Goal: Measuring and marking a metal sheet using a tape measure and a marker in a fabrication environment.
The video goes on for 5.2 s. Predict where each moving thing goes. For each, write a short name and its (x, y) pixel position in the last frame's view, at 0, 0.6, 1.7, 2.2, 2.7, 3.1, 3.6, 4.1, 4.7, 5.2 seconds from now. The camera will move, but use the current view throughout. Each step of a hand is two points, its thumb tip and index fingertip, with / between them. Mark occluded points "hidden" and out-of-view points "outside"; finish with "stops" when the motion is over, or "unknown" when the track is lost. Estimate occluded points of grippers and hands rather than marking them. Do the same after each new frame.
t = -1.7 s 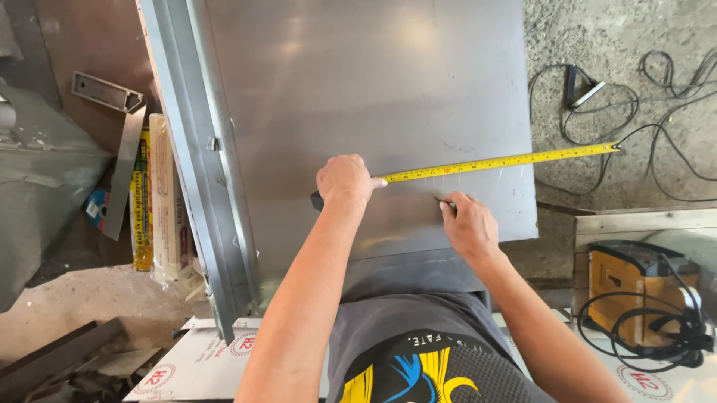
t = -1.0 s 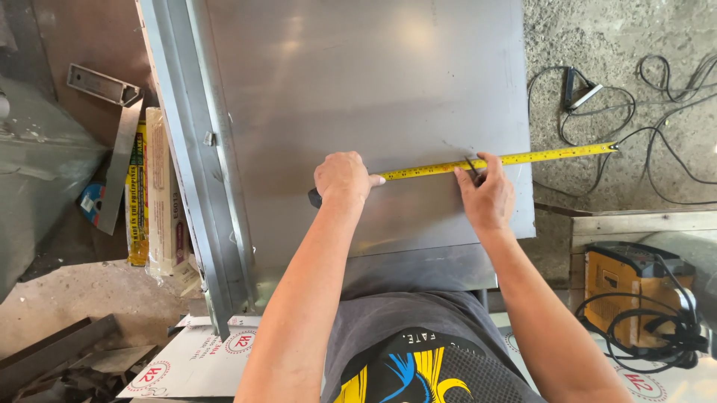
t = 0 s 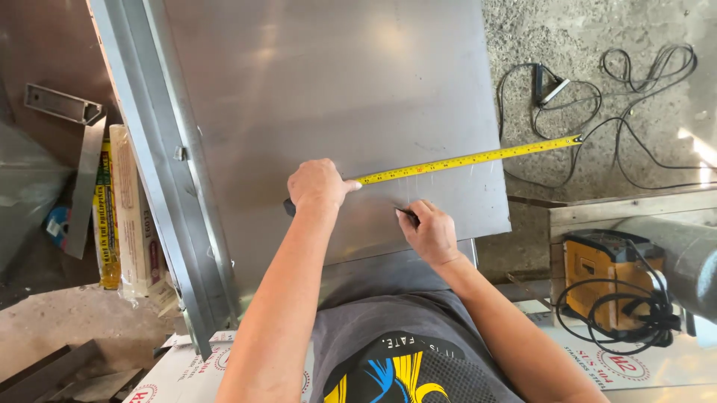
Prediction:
thin dark metal scribing marker: (407, 214) (402, 216) (401, 217) (500, 181) (518, 158) (517, 156) (527, 158) stops
right hand: (400, 212)/(409, 213) (398, 216)/(405, 214) (397, 216)/(405, 214) (487, 172)/(490, 182) (499, 155)/(502, 158) (502, 154)/(502, 156) (509, 155)/(509, 158) stops

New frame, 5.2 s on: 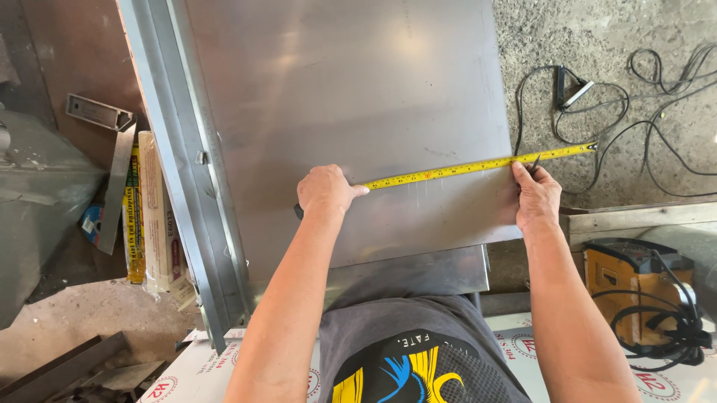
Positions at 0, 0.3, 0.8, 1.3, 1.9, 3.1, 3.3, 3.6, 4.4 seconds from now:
thin dark metal scribing marker: (534, 167) (535, 167) (535, 168) (535, 167) hidden (403, 198) stops
right hand: (517, 164)/(519, 165) (518, 164)/(519, 164) (517, 165)/(519, 165) (517, 163)/(520, 164) (523, 174)/(513, 167) (401, 200)/(398, 190) stops

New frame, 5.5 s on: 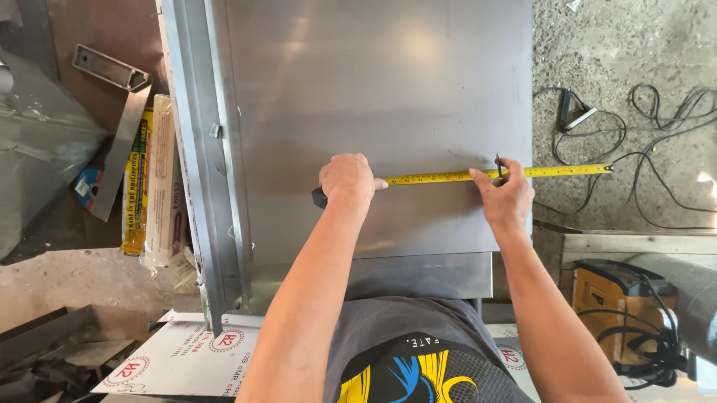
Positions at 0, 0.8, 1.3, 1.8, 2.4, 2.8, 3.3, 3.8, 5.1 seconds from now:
black tape measure with yellow blade: (319, 197) (263, 204) stops
thin dark metal scribing marker: (500, 169) (503, 168) (502, 169) (473, 170) (377, 195) (376, 196) (374, 194) (374, 196) (381, 203)
left hand: (386, 187)/(358, 182) (337, 188)/(301, 187) stops
right hand: (475, 172)/(499, 165) (474, 173)/(503, 170) (474, 174)/(505, 168) (468, 173)/(478, 161) (378, 199)/(375, 190) (377, 198)/(374, 190) (377, 199)/(375, 190) (377, 200)/(376, 193) (386, 210)/(386, 204)

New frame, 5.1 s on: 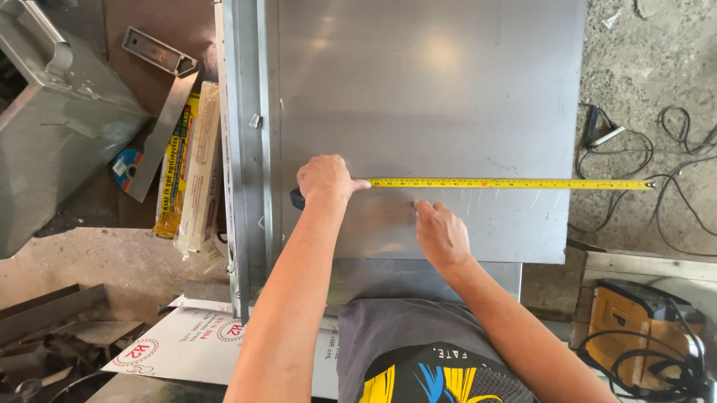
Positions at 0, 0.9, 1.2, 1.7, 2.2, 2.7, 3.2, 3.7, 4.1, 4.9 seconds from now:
thin dark metal scribing marker: (416, 206) (415, 209) (416, 209) (396, 203) (396, 198) (395, 198) (391, 210) (393, 197) (394, 197) (400, 206)
right hand: (420, 214)/(420, 208) (418, 214)/(417, 207) (419, 214)/(418, 206) (397, 205)/(394, 196) (397, 200)/(394, 193) (396, 200)/(393, 194) (394, 215)/(396, 214) (395, 201)/(396, 197) (394, 200)/(396, 199) (402, 212)/(408, 214)

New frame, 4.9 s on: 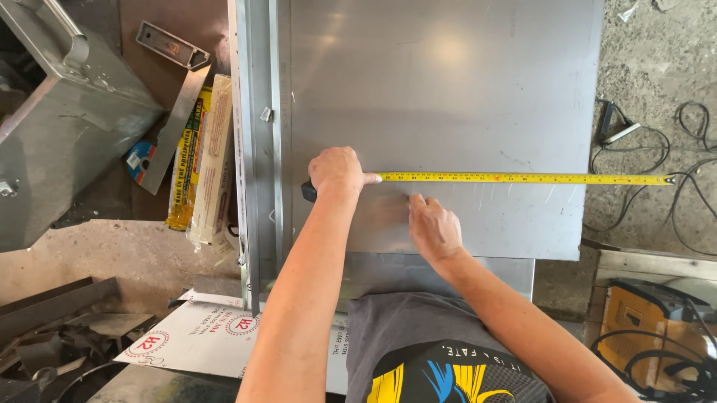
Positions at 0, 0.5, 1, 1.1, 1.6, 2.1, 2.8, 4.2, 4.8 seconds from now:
thin dark metal scribing marker: (410, 200) (408, 202) (407, 200) (407, 200) (408, 200) (410, 200) (412, 203) (395, 191) (397, 194)
right hand: (412, 207)/(418, 208) (411, 208)/(416, 209) (413, 208)/(415, 210) (413, 208)/(415, 210) (412, 207)/(417, 210) (412, 207)/(417, 208) (414, 207)/(419, 206) (396, 193)/(399, 193) (397, 196)/(401, 196)

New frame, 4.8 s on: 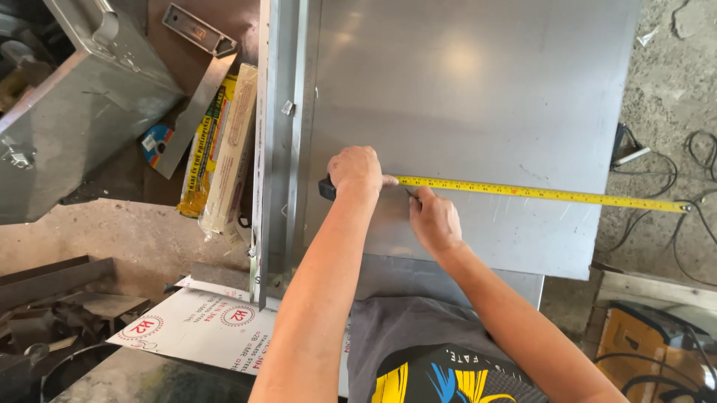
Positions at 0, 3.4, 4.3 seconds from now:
black tape measure with yellow blade: (327, 188) (319, 144) (319, 144)
thin dark metal scribing marker: (412, 196) hidden (545, 307)
steel try square: (206, 88) (112, 69) (375, 286)
large flat metal sheet: (464, 132) (464, 132) (448, 153)
left hand: (396, 186)/(364, 174) (135, 109)/(121, 110) (355, 311)/(344, 294)
right hand: (413, 198)/(416, 198) outside/(715, 399) (538, 284)/(544, 289)

